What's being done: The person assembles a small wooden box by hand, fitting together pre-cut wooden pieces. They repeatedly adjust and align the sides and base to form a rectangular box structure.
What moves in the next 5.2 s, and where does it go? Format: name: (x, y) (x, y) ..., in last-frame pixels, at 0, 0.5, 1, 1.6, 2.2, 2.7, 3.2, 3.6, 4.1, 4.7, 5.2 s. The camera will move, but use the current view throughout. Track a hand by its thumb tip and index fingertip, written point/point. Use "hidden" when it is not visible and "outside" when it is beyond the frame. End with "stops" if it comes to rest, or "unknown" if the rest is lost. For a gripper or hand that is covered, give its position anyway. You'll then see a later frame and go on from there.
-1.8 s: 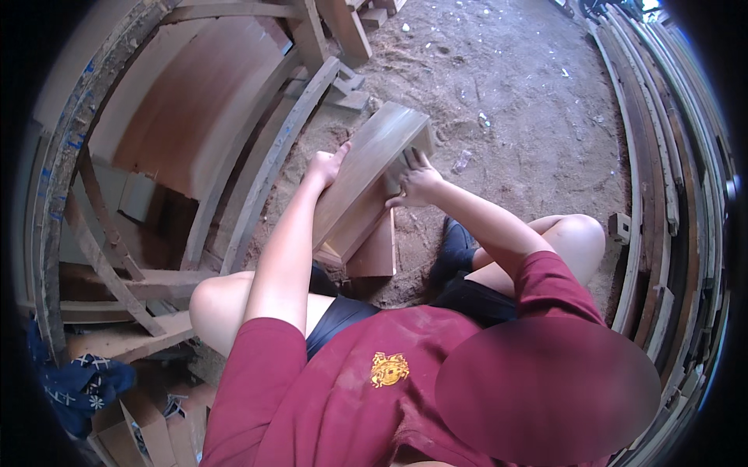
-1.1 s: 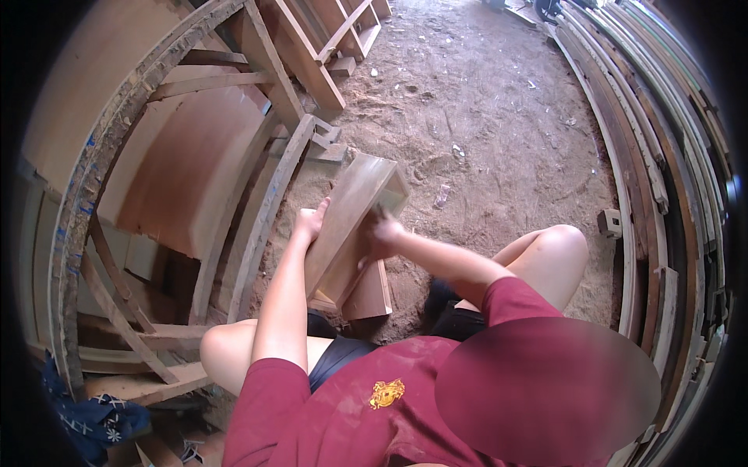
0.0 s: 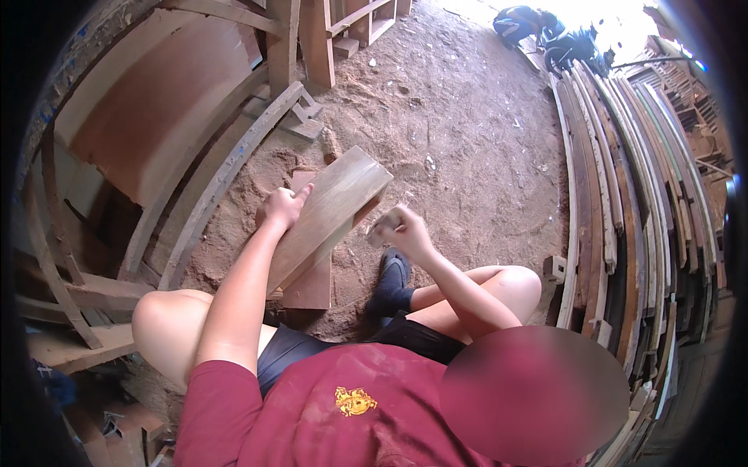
pale rectangular wooden box frame: (330, 217) (331, 212) (320, 215) (325, 217) (323, 219) (291, 213) (267, 208) (250, 212) (252, 220) (259, 214) (256, 205)
small folded piece of sandpaper: (382, 228) (412, 176) (385, 187) (331, 245) (424, 179) (386, 180) (395, 173) (405, 176) (415, 179) (410, 183) (415, 187)
left hand: (312, 188)/(296, 209) (312, 186)/(296, 210) (309, 189)/(292, 212) (310, 182)/(293, 191) (316, 234)/(301, 180) (268, 210)/(265, 182) (245, 209)/(240, 191) (225, 220)/(215, 202) (228, 231)/(218, 214) (238, 221)/(230, 204) (261, 205)/(242, 190)
right hand: (381, 227)/(386, 223) (407, 164)/(416, 165) (384, 168)/(395, 171) (333, 246)/(335, 246) (421, 180)/(422, 171) (384, 198)/(398, 184) (391, 190)/(399, 182) (403, 191)/(412, 180) (412, 196)/(421, 182) (409, 200)/(418, 187) (414, 204)/(421, 190)

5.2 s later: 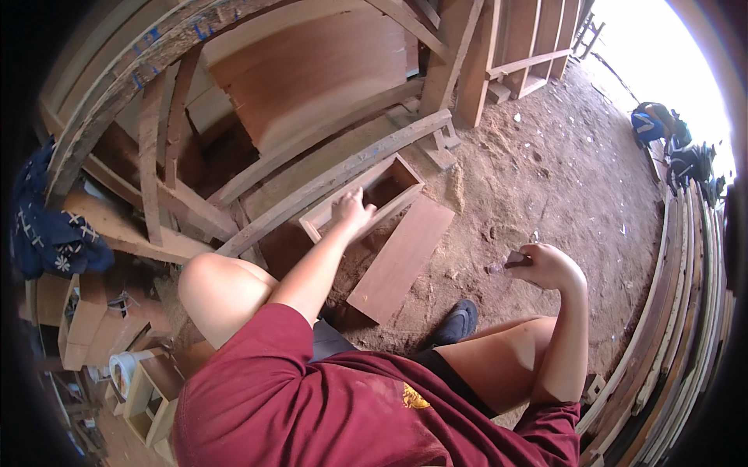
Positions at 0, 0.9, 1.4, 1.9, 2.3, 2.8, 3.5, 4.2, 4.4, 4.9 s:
rectangular wooden box frame with glued corners: hidden (224, 446) (224, 446) (223, 433) (221, 434) (233, 442) outside outside (138, 453) (135, 446)
small folded piece of sandpaper: (517, 259) (496, 180) (476, 178) hidden hidden hidden (487, 191) (505, 199) (504, 193) (506, 185)
left hand: (369, 205)/(357, 184) (287, 224)/(279, 198) (147, 411)/(159, 421) (235, 400)/(233, 408) (234, 409)/(227, 411) (235, 415)/(229, 418) outside (165, 466)/outside (162, 444)/(150, 448) (159, 440)/(148, 441)
right hand: (509, 274)/(520, 264) (495, 189)/(490, 177) (471, 188)/(470, 178) (492, 201)/(492, 194) (481, 199)/(486, 199) (485, 200)/(492, 202) (484, 197)/(489, 195) (500, 206)/(505, 205) (499, 201)/(505, 200) (497, 193)/(504, 193)

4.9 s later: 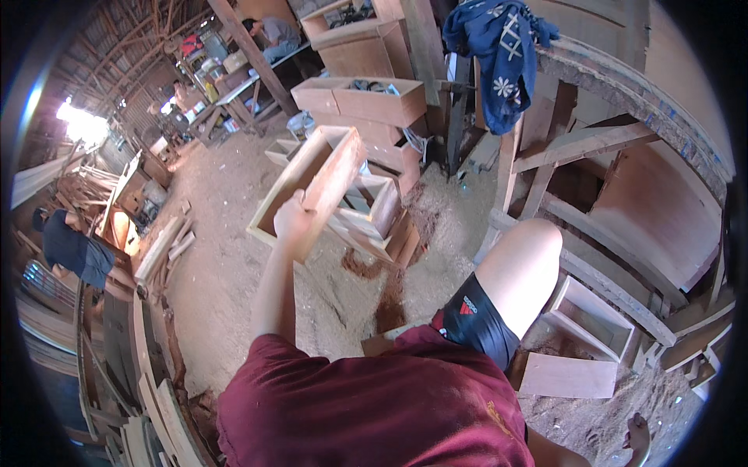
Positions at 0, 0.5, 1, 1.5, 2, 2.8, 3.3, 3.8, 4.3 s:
rectangular wooden box frame with glued corners: (309, 190) (300, 181) (371, 171) (576, 227) (652, 351) (598, 359) (591, 356) stops
small folded piece of sandpaper: (638, 420) (635, 415) (629, 433) (624, 448) (624, 463) (616, 410) (621, 422) (621, 426) (623, 435)
left hand: (308, 214)/(299, 201) (298, 222)/(292, 202) (321, 207)/(332, 193) (447, 220)/(467, 199) (612, 332)/(632, 327) (565, 364)/(576, 356) (564, 344)/(567, 343) (570, 339)/(567, 337) (570, 355)/(569, 353)
right hand: (631, 418)/(632, 423) (631, 415)/(630, 417) (626, 428)/(625, 432) (617, 449)/(617, 452) (617, 463)/(620, 462) (607, 415)/(614, 407) (614, 424)/(621, 422) (613, 429)/(621, 428) (614, 436)/(622, 435)

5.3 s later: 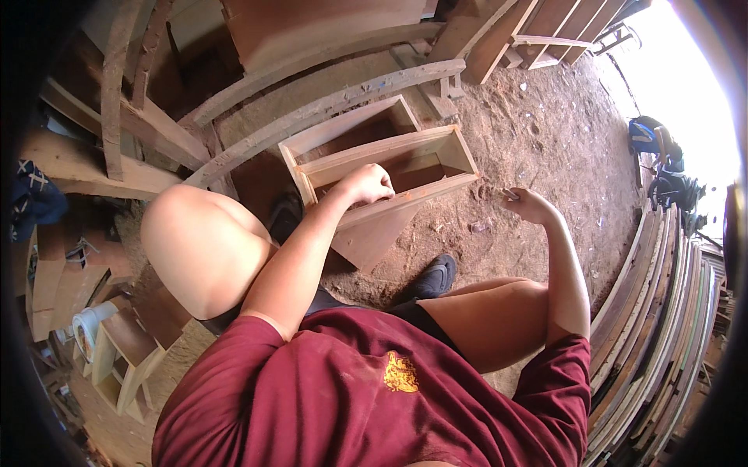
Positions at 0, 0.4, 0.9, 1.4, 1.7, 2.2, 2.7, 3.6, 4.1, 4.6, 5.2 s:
rectangular wooden box frame with glued corners: (388, 175) (388, 175) (388, 175) (388, 175) (388, 175) (397, 179) (399, 184) (403, 189) (407, 192) stops
small folded piece of sandpaper: (510, 195) (505, 191) (505, 188) (513, 194) (516, 195) (522, 201) (519, 199) (483, 231) (440, 213) (442, 217) (450, 211)
left hand: (390, 194)/(387, 193) (381, 183)/(369, 185) (368, 201)/(361, 199) (369, 187)/(362, 188) (360, 198)/(355, 197) (361, 152)/(344, 145) (355, 186)/(349, 166) (408, 168)/(378, 147) (395, 170)/(382, 150) stops
right hand: (502, 201)/(507, 197) (497, 198)/(502, 192) (497, 195)/(503, 191) (505, 201)/(512, 191) (510, 205)/(515, 193) (512, 207)/(517, 197) (511, 209)/(515, 197) (476, 236)/(472, 234) (436, 211)/(439, 215) (434, 212)/(445, 215) (446, 202)/(451, 205)

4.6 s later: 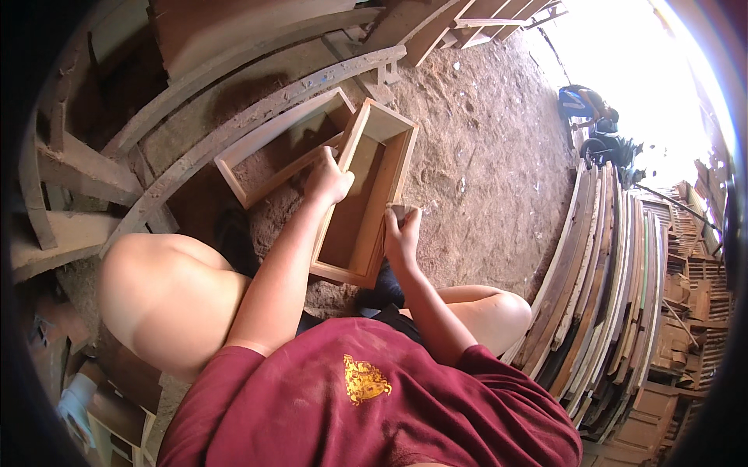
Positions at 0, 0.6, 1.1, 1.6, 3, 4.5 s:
small folded piece of sandpaper: (400, 214) (404, 205) (401, 191) (404, 168) (394, 193) (394, 159)
right hand: (392, 210)/(402, 211) (400, 198)/(404, 199) (397, 185)/(397, 181) (405, 165)/(415, 160) (397, 184)/(405, 176) (393, 148)/(403, 147)

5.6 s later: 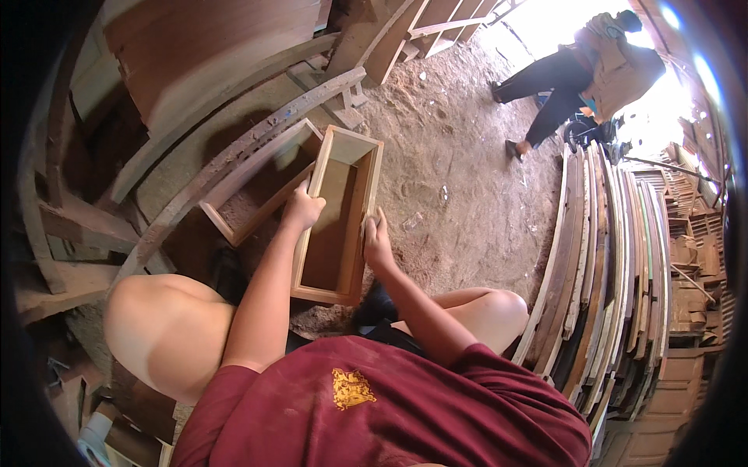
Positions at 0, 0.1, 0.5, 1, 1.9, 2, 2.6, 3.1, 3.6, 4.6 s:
small folded piece of sandpaper: (369, 223) (370, 229) (369, 198) (395, 202) (379, 225) (396, 225) (445, 200) (396, 169) (420, 172) (432, 185)
left hand: (320, 199)/(313, 179) (318, 199)/(313, 179) (320, 196)/(314, 175) (323, 198)/(313, 176) (324, 198)/(308, 172) (328, 196)/(311, 167) (354, 215)/(342, 187) (342, 223)/(338, 217) (348, 223)/(344, 219) (342, 216)/(338, 216)
right hand: (370, 216)/(380, 206) (369, 222)/(379, 211) (371, 193)/(381, 187) (390, 191)/(389, 196) (375, 217)/(376, 213) (392, 221)/(392, 215) (442, 201)/(442, 199) (401, 188)/(392, 180) (421, 186)/(416, 180) (430, 197)/(425, 192)

